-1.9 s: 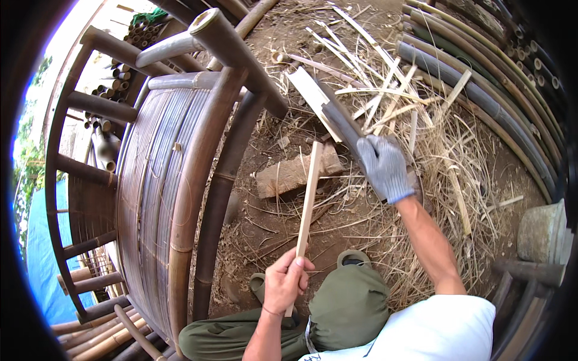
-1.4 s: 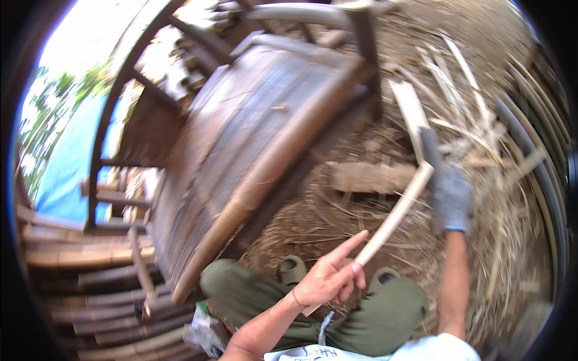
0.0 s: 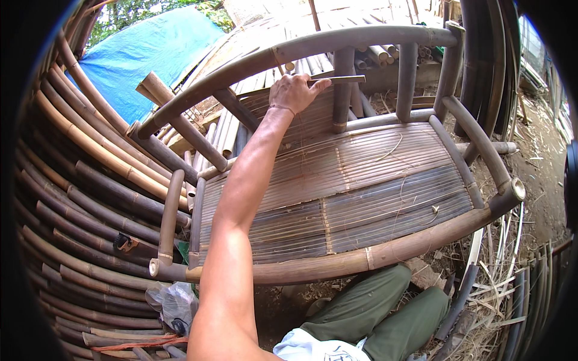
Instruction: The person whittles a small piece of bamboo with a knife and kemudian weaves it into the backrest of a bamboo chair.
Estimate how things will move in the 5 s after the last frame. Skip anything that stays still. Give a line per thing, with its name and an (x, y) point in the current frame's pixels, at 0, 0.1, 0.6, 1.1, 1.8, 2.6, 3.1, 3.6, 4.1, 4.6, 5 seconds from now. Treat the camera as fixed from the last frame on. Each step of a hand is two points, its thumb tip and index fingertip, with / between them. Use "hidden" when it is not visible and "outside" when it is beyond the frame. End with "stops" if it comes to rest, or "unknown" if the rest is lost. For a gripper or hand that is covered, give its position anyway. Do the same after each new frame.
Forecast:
thin flat bamboo strip: (316, 79) (312, 79) (314, 76) (308, 77) (306, 72) (308, 67) (293, 75) (290, 74) (297, 74) (289, 72) (293, 77)
large knife with wooden handle: hidden hidden (436, 320) (440, 230) (370, 146) (432, 190) stops
left hand: (333, 84)/(308, 84) (330, 79)/(304, 81) (321, 76)/(303, 75) (320, 75)/(300, 80) (322, 73)/(304, 67) (327, 62)/(309, 65) (319, 64)/(301, 70) (331, 56)/(308, 56) (319, 67)/(300, 69) (307, 60)/(289, 68) (311, 69)/(291, 77)
right hand: (416, 347)/(425, 348) (421, 341)/(427, 342) (423, 344)/(429, 340) (429, 225)/(460, 197) (359, 136)/(378, 120) (319, 73)/(343, 60) (314, 80)/(332, 58) (322, 82)/(335, 50) (312, 94)/(330, 62) (308, 73)/(318, 45) (315, 90)/(322, 63)

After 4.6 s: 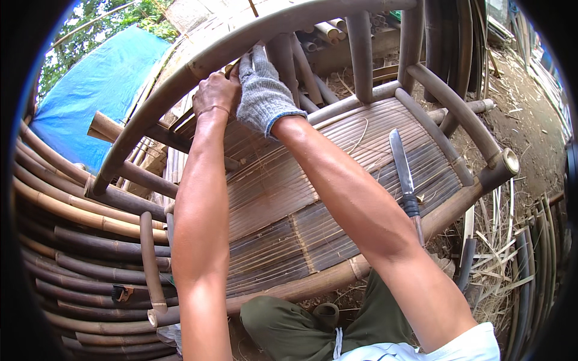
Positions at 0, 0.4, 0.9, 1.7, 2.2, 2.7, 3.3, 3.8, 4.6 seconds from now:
thin flat bamboo strip: (217, 88) (225, 91) (227, 84) (219, 88) (223, 86) (213, 96) (226, 86) (220, 92) (217, 103)
large knife with wooden handle: (407, 188) (407, 188) (407, 188) (407, 188) (407, 188) (407, 188) (417, 178) (412, 120) (268, 124)
left hand: (237, 66)/(220, 80) (245, 75)/(226, 89) (245, 67)/(225, 82) (237, 71)/(217, 85) (201, 117)/(169, 72) (201, 101)/(170, 67) (194, 108)/(176, 70) (202, 106)/(179, 72) (200, 95)/(179, 80)
right hand: (238, 83)/(244, 47) (252, 100)/(254, 65) (252, 83)/(253, 55) (249, 99)/(246, 63) (263, 63)/(255, 26) (249, 59)/(238, 21) (419, 211)/(439, 182) (381, 110)/(384, 99) (229, 101)/(239, 80)

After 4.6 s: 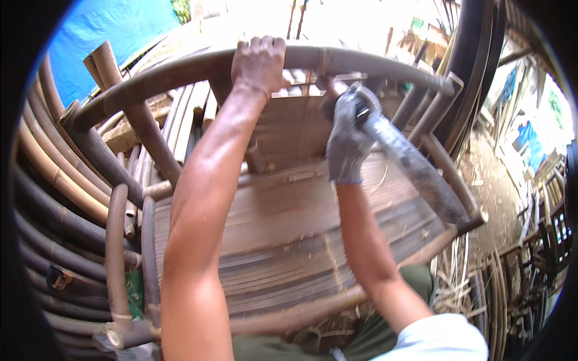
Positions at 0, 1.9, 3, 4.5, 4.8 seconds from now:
thin flat bamboo strip: (291, 90) (300, 83) (300, 83) (297, 80) (301, 78)
large knife with wooden handle: (388, 137) (386, 105) (323, 124) (415, 224) (416, 224)
left hand: (282, 73)/(272, 44) (269, 63)/(273, 31) (235, 61)/(240, 43) (294, 95)/(269, 77) (294, 93)/(264, 77)
right hand: (346, 98)/(364, 86) (376, 112)/(362, 94) (335, 144)/(317, 124) (424, 242)/(423, 225) (425, 241)/(424, 224)

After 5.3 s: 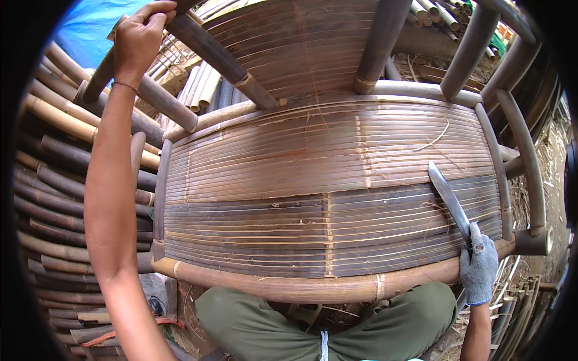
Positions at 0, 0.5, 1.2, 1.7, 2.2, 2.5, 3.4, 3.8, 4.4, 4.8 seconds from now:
thin flat bamboo strip: hidden hidden (300, 8) (302, 9) (296, 3) outside outside outside (294, 11) (312, 21)
large knife with wooden handle: (461, 219) (464, 223) (469, 231) stops
left hand: (167, 12)/(179, 4) (293, 11)/outside (300, 19)/(277, 10) (301, 19)/(279, 9) (303, 12)/(286, 4) (243, 19)/outside (225, 8)/outside outside outside outside
right hand: (470, 252)/(477, 223) (471, 253)/(480, 225) (415, 84)/(415, 26) (330, 5)/(341, 3) outside outside outside outside outside (385, 15)/(345, 18)

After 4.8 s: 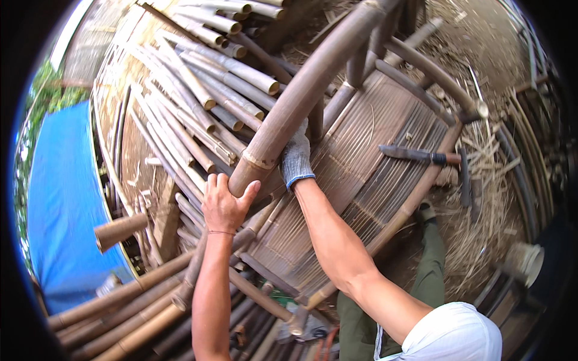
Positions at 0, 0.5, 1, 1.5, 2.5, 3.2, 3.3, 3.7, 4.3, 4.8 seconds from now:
thin flat bamboo strip: (274, 152) (286, 146) (297, 140) (410, 166) (403, 212) (384, 224) (384, 228) (385, 240) (412, 244) (409, 240)
large knife with wooden handle: (421, 156) (421, 156) (421, 156) (421, 156) (421, 156) (426, 233) (412, 259) (391, 302) (413, 303) (417, 306)
left hand: (255, 181)/(227, 185) (263, 190)/(233, 167) (265, 177)/(241, 157) (332, 217)/(322, 187) (406, 211)/(412, 216) (378, 252)/(389, 244) (372, 258)/(383, 252) (375, 275)/(380, 264) (402, 285)/(405, 273) (403, 281)/(406, 275)
right hand: (305, 113)/(276, 122) (302, 126)/(279, 145) (328, 116)/(301, 117) (434, 109)/(429, 121) (430, 159)/(429, 154) (428, 252)/(435, 245) (411, 274)/(421, 266) (385, 312)/(400, 302) (406, 318)/(420, 305) (410, 319)/(420, 310)

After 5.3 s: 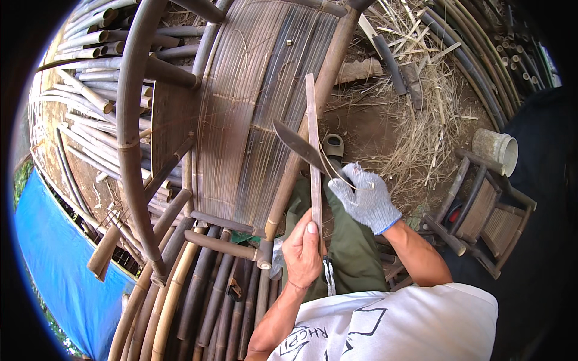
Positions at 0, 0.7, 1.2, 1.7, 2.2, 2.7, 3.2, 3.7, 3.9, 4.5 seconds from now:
thin flat bamboo strip: (314, 162) (302, 158) (306, 165) (285, 233) (313, 178) (293, 154) (291, 154) (299, 168) (295, 166) (291, 180)
large knife with wooden handle: (327, 168) (316, 215) (327, 178) (338, 166) (359, 113) (314, 221) (311, 222) (317, 199) (313, 227) (320, 209)
left hand: (311, 221)/(314, 205) (288, 206)/(302, 189) (294, 224)/(303, 208) (320, 190)/(315, 175) (294, 226)/(313, 226) (290, 205)/(290, 187) (289, 208)/(292, 188) (296, 220)/(296, 204) (296, 222)/(295, 206) (284, 227)/(294, 208)
right hand: (329, 184)/(344, 181) (319, 235)/(338, 216) (334, 211)/(332, 210) (322, 159)/(320, 165) (353, 107)/(354, 121) (317, 236)/(335, 222) (315, 239)/(331, 222) (325, 220)/(343, 212) (317, 242)/(334, 229) (327, 227)/(345, 218)

